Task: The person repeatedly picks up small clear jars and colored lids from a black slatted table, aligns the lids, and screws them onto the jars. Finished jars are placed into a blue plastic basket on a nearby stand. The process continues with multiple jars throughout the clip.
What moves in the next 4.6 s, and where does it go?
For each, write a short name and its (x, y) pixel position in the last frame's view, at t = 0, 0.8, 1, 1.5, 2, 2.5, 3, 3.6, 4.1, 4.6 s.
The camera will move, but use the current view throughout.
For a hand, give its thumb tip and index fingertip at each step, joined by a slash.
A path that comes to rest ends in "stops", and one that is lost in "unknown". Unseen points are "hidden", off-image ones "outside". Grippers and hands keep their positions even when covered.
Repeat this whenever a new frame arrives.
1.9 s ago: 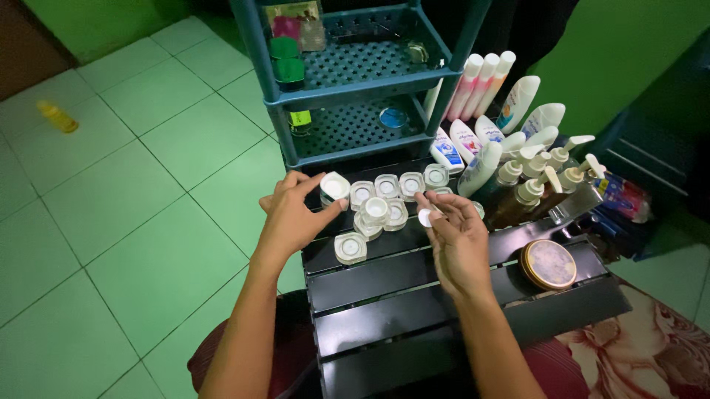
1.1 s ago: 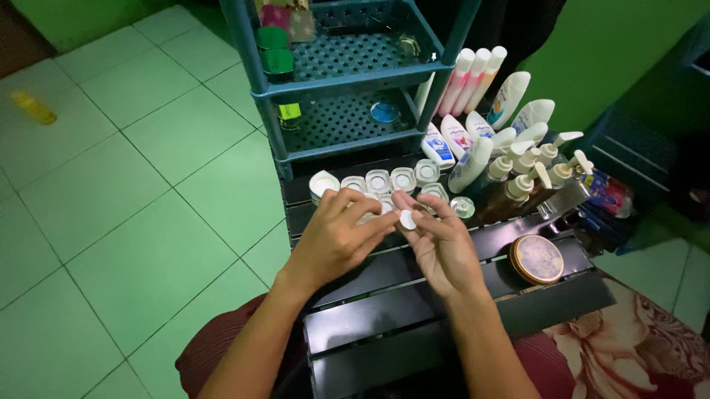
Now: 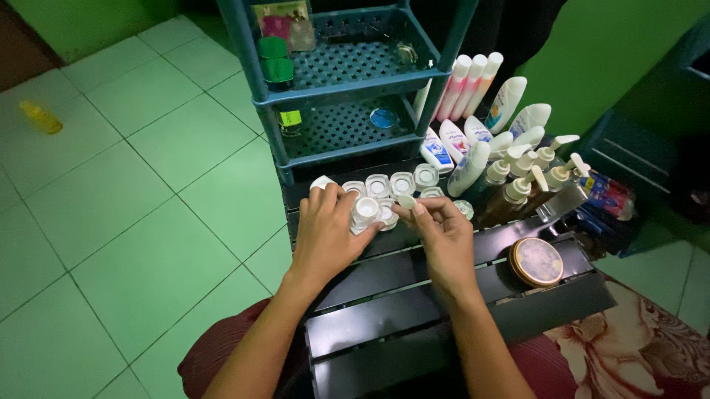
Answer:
small white inner lid: (406, 202) (410, 198) (409, 197) (388, 199) (387, 200) (391, 196) (385, 207) (382, 212) (384, 212) (373, 210)
small clear jar: (365, 211) (376, 206) (377, 203) (381, 204) (382, 204) (385, 199) (381, 205) (380, 211) (384, 212) (376, 213)
left hand: (379, 228)/(357, 196) (383, 226)/(372, 187) (383, 225)/(371, 179) (383, 224)/(366, 188) (387, 226)/(369, 190) (386, 223)/(379, 176) (376, 222)/(385, 184) (378, 209)/(389, 191) (390, 220)/(391, 192) (382, 216)/(385, 193)
right hand: (417, 205)/(410, 205) (421, 204)/(416, 202) (417, 203)/(413, 197) (401, 213)/(401, 202) (396, 217)/(398, 204) (397, 218)/(397, 201) (387, 223)/(401, 197) (385, 225)/(392, 204) (394, 220)/(393, 204) (379, 231)/(386, 201)

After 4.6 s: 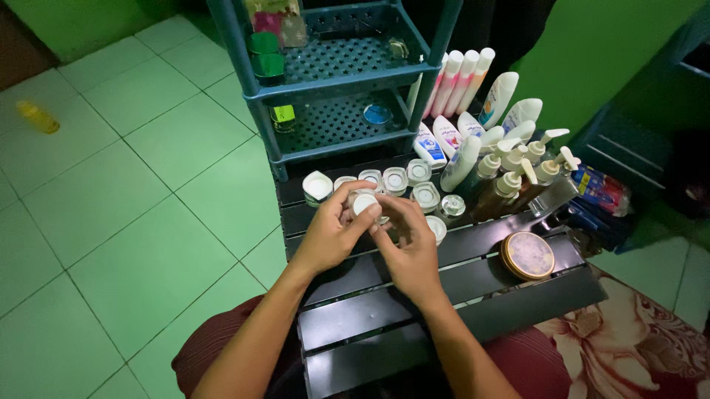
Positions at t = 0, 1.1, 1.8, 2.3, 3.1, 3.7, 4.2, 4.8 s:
small white inner lid: (365, 205) (379, 219) (370, 216) (371, 214) (282, 176) (283, 174) (289, 174) (348, 188)
small clear jar: (364, 205) (378, 216) (370, 214) (371, 213) (285, 183) (283, 179) (287, 181) (342, 192)
green lid with white interior: (317, 185) (317, 185) (317, 185) (317, 185) (317, 185) (315, 186) (326, 184) (395, 198)
left hand: (374, 211)/(377, 189) (370, 202)/(382, 196) (357, 197)/(371, 196) (357, 194)/(373, 196) (250, 165)/(291, 167) (250, 166)/(283, 152) (261, 174)/(282, 145) (326, 183)/(336, 162)
right hand: (372, 226)/(377, 196) (386, 213)/(390, 211) (380, 220)/(381, 209) (371, 227)/(380, 208) (364, 204)/(364, 222) (303, 202)/(317, 163) (320, 198)/(328, 158) (389, 216)/(396, 178)

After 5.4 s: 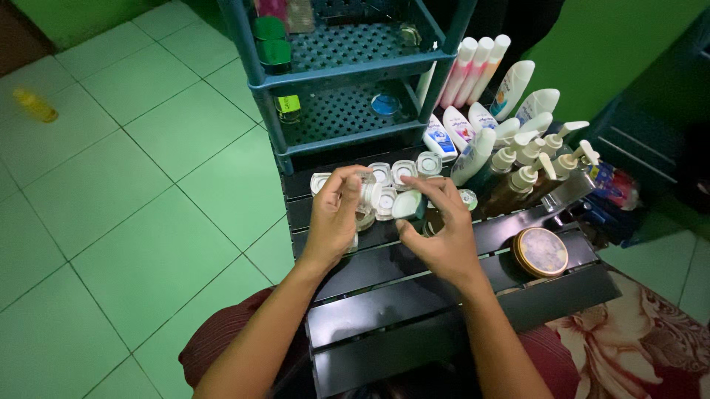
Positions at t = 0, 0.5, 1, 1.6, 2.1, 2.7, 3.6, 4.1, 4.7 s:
small clear jar: (367, 195) (370, 194) (369, 201) (370, 207) (371, 207) (372, 209) (377, 199) (369, 211) hidden
green lid with white interior: (408, 205) (390, 201) (384, 207) (385, 210) (386, 210) (384, 212) (388, 196) (375, 209) (390, 200)
left hand: (357, 179)/(372, 174) (361, 189)/(367, 175) (368, 198)/(364, 187) (371, 202)/(367, 191) (376, 202)/(370, 192) (376, 201)/(379, 191) (365, 180)/(378, 174) (390, 205)/(383, 188) (404, 209)/(379, 187)
right hand: (400, 223)/(404, 176) (387, 225)/(399, 181) (387, 228)/(394, 191) (389, 232)/(390, 195) (387, 235)/(388, 193) (381, 232)/(385, 194) (379, 220)/(399, 174) (385, 237)/(387, 188) (396, 225)/(401, 182)

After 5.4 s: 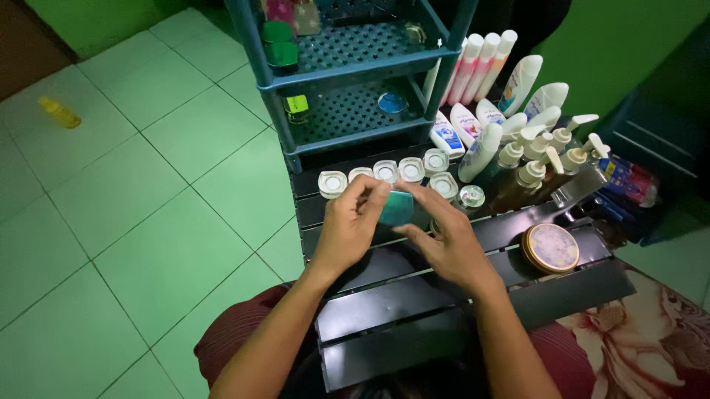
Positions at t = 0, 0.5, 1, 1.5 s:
left hand: (385, 191)/(384, 194) (410, 209)/(384, 185) (391, 190)/(386, 201) (407, 206)/(384, 199)

